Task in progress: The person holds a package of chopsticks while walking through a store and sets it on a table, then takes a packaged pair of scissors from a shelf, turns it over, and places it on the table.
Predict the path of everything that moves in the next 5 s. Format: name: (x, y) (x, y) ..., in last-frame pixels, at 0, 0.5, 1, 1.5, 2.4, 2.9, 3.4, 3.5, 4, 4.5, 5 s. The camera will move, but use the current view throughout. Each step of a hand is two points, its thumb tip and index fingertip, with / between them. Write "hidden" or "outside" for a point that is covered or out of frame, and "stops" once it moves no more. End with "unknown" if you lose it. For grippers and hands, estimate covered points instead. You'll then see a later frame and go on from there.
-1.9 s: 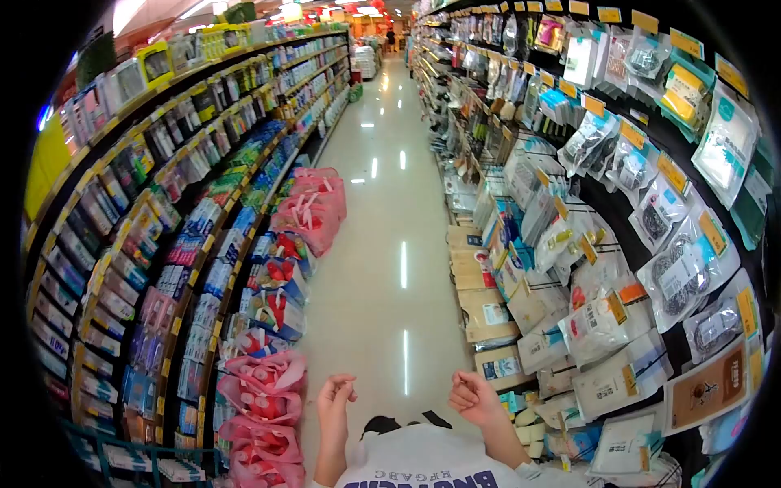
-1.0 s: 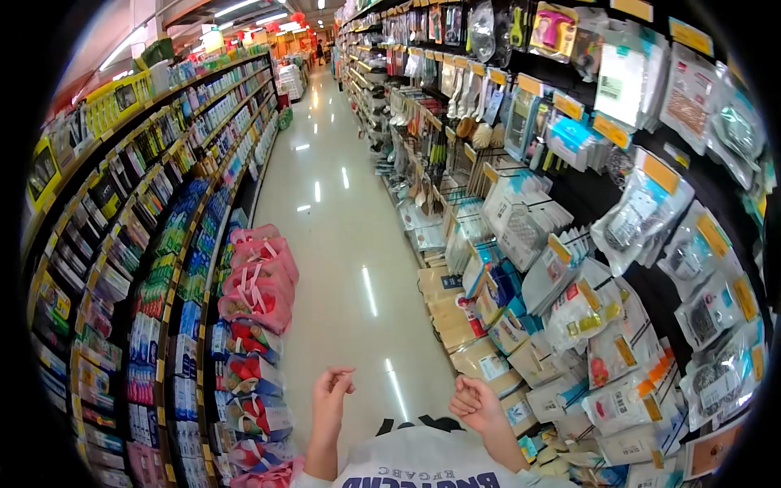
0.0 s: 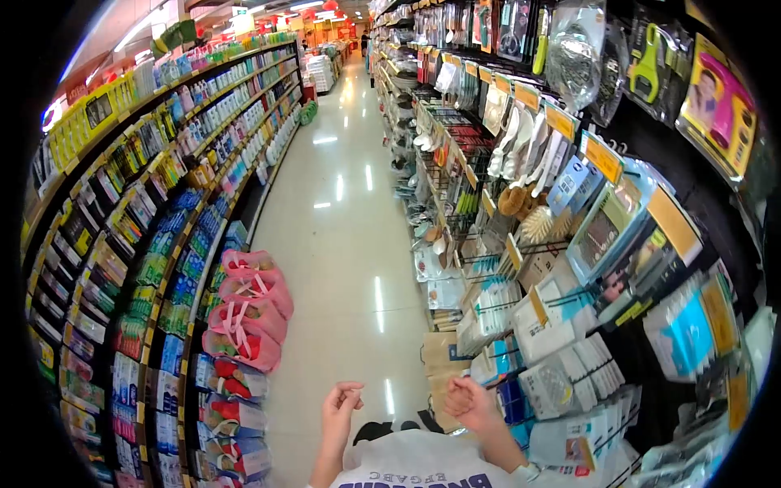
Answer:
pack of colorful chopsticks: hidden hidden hidden hidden (451, 81) (451, 81) (451, 81) (451, 81) (450, 82) (429, 75) (418, 80)
left hand: (357, 393)/(361, 388) (359, 277)/(364, 275) (324, 203)/(327, 201) (326, 166)/(328, 165) (347, 117)/(349, 117) (377, 98)/(379, 99) (432, 87)/(439, 85) (437, 91)/(444, 87) (435, 90)/(438, 92) (414, 84)/(416, 85) (400, 94)/(401, 96)
right hand: (458, 379)/(454, 390) (441, 288)/(437, 293) (387, 213)/(383, 215) (375, 166)/(373, 166) (383, 125)/(380, 124) (403, 99)/(404, 102) (433, 91)/(448, 92) (436, 91)/(451, 93) (438, 94)/(443, 95) (413, 87)/(418, 90) (396, 91)/(400, 93)

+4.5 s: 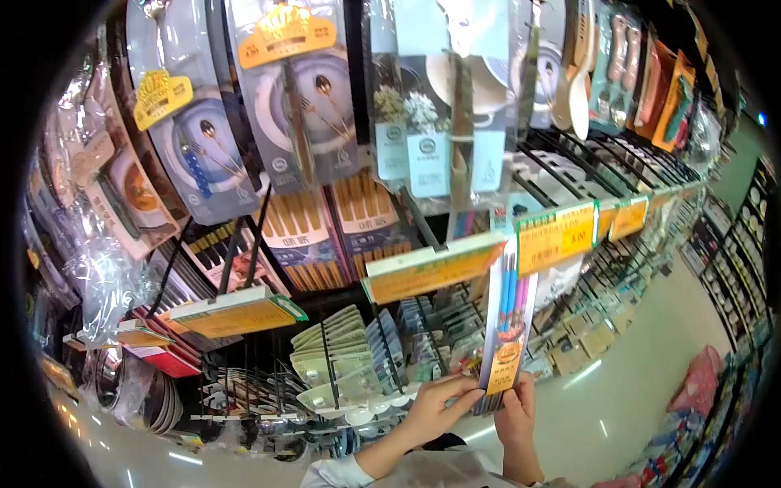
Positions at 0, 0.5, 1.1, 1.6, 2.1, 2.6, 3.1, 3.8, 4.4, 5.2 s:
pack of colorful chopsticks: (508, 320) (559, 354) (691, 423) (704, 433) (729, 357) (720, 322) (737, 304) (741, 295) (731, 262) (737, 251)
left hand: (480, 394)/(479, 388) (519, 435)/(522, 429) (658, 446)/(660, 441) (674, 450)/(674, 450) (708, 369)/(707, 371) (705, 333)/(705, 334) (725, 317)/(725, 317) (731, 302)/(731, 304) (724, 267)/(723, 269) (731, 258)/(731, 259)
right hand: (511, 391)/(507, 377) (553, 435)/(551, 422) (665, 461)/(662, 451) (688, 461)/(679, 449) (714, 384)/(705, 374) (710, 347)/(700, 340) (732, 325)/(723, 319) (734, 313)/(728, 307) (727, 277)/(720, 274) (736, 263)/(730, 261)

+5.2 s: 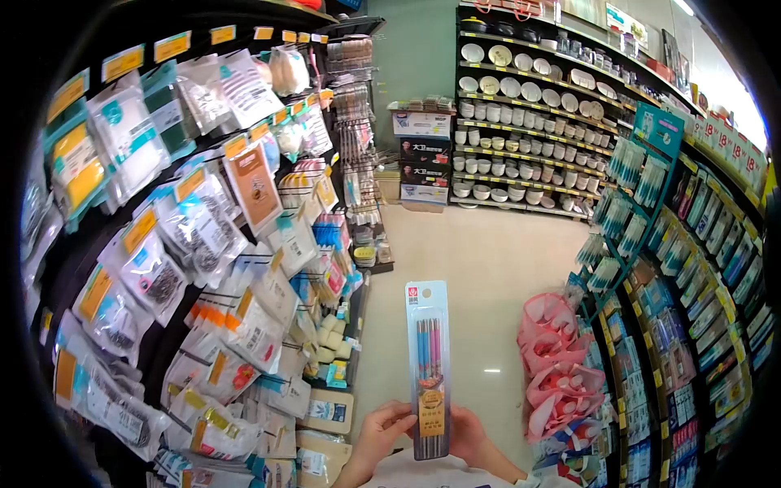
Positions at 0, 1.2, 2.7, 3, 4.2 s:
pack of colorful chopsticks: (430, 370) (420, 186) (448, 126) (434, 120) (428, 106)
left hand: (412, 419)/(417, 409) (408, 229)/(412, 230) (442, 148)/(444, 149) (429, 141)/(431, 142) (426, 122)/(428, 123)
right hand: (453, 407)/(419, 402) (433, 235)/(412, 237) (456, 151)/(445, 155) (442, 145)/(431, 148) (436, 124)/(428, 128)

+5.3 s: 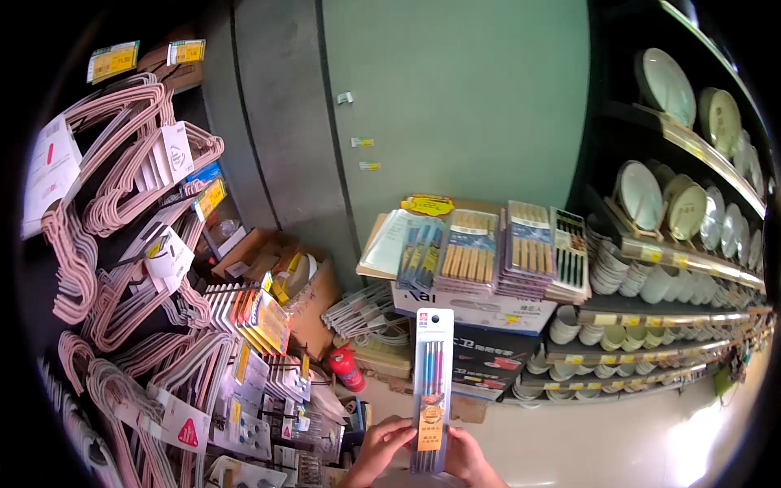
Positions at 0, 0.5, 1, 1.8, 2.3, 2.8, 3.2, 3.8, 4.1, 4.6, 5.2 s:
pack of colorful chopsticks: (432, 390) (416, 268) (418, 219) (418, 250) hidden hidden hidden hidden hidden hidden hidden
left hand: (414, 433)/(420, 426) (401, 320)/(404, 316) (387, 278)/(389, 276) (368, 440)/(359, 427) unknown
right hand: (451, 427)/(419, 427) (431, 313)/(410, 323) (411, 291)/(404, 299) (383, 397)/(375, 407) outside unknown

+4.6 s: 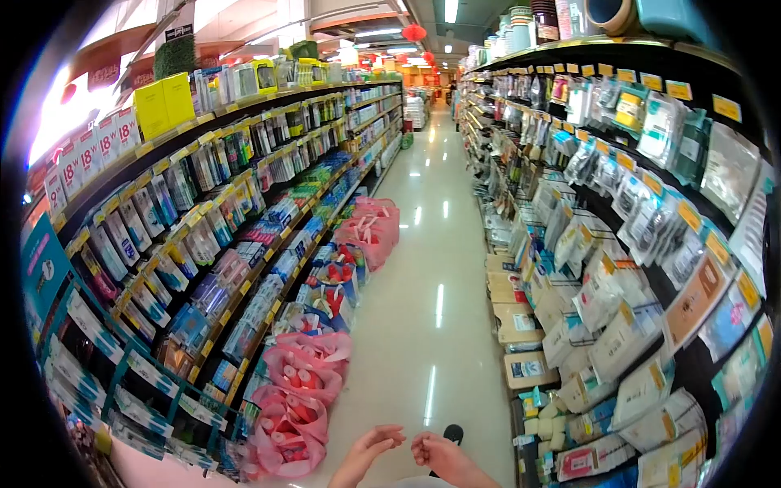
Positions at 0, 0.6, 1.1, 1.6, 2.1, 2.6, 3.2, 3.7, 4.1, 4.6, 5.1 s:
left hand: (391, 442)/(400, 429) (458, 315)/(460, 308) (467, 253)/(470, 252) (422, 210)/(425, 210) (421, 193)/(422, 194) (452, 169)/(453, 169) (462, 155)/(466, 157) (443, 144)/(445, 147) (437, 144)/(438, 145) (445, 132)/(445, 133) (452, 133)/(453, 134)
right hand: (428, 440)/(419, 443) (486, 316)/(479, 321) (490, 262)/(484, 264) (445, 217)/(441, 219) (438, 198)/(434, 200) (467, 176)/(464, 177) (475, 161)/(472, 162) (457, 153)/(455, 153) (449, 151)/(447, 151) (459, 136)/(457, 137) (463, 140)/(462, 140)

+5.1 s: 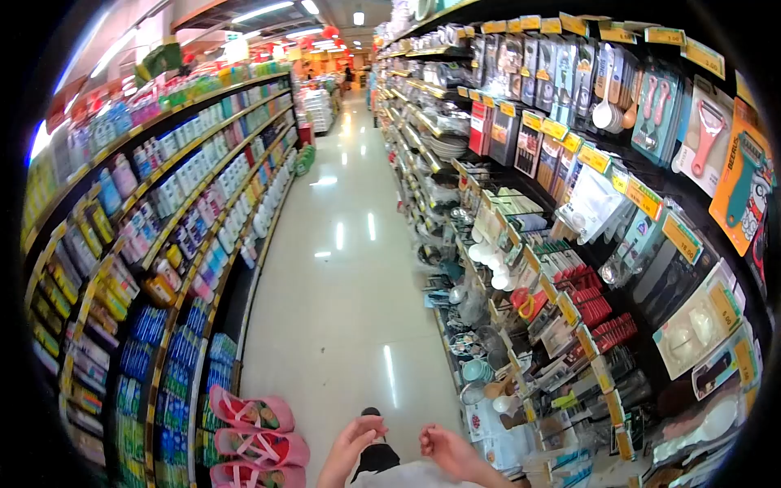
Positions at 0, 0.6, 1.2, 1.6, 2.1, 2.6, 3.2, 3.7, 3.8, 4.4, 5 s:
slim packet of long wooden chopsticks: hidden hidden (569, 197) (569, 197) (564, 201) (558, 206) (551, 200) (563, 196) stops
left hand: (375, 433)/(381, 421) (347, 295)/(355, 289) (406, 232)/(413, 230) (471, 209)/(477, 208) (532, 220)/(544, 218) (520, 224)/(536, 225) (501, 222)/(515, 225) (491, 219)/(506, 222) (488, 220)/(502, 223) (474, 221)/(481, 225) (477, 217)/(483, 223)
right hand: (432, 431)/(425, 433) (404, 320)/(398, 321) (442, 254)/(438, 255) (504, 223)/(500, 222) (538, 242)/(551, 242) (531, 234)/(544, 234) (513, 227)/(513, 230) (503, 229)/(503, 231) (499, 232)/(498, 233) (478, 230)/(483, 230) (493, 232)/(504, 239)

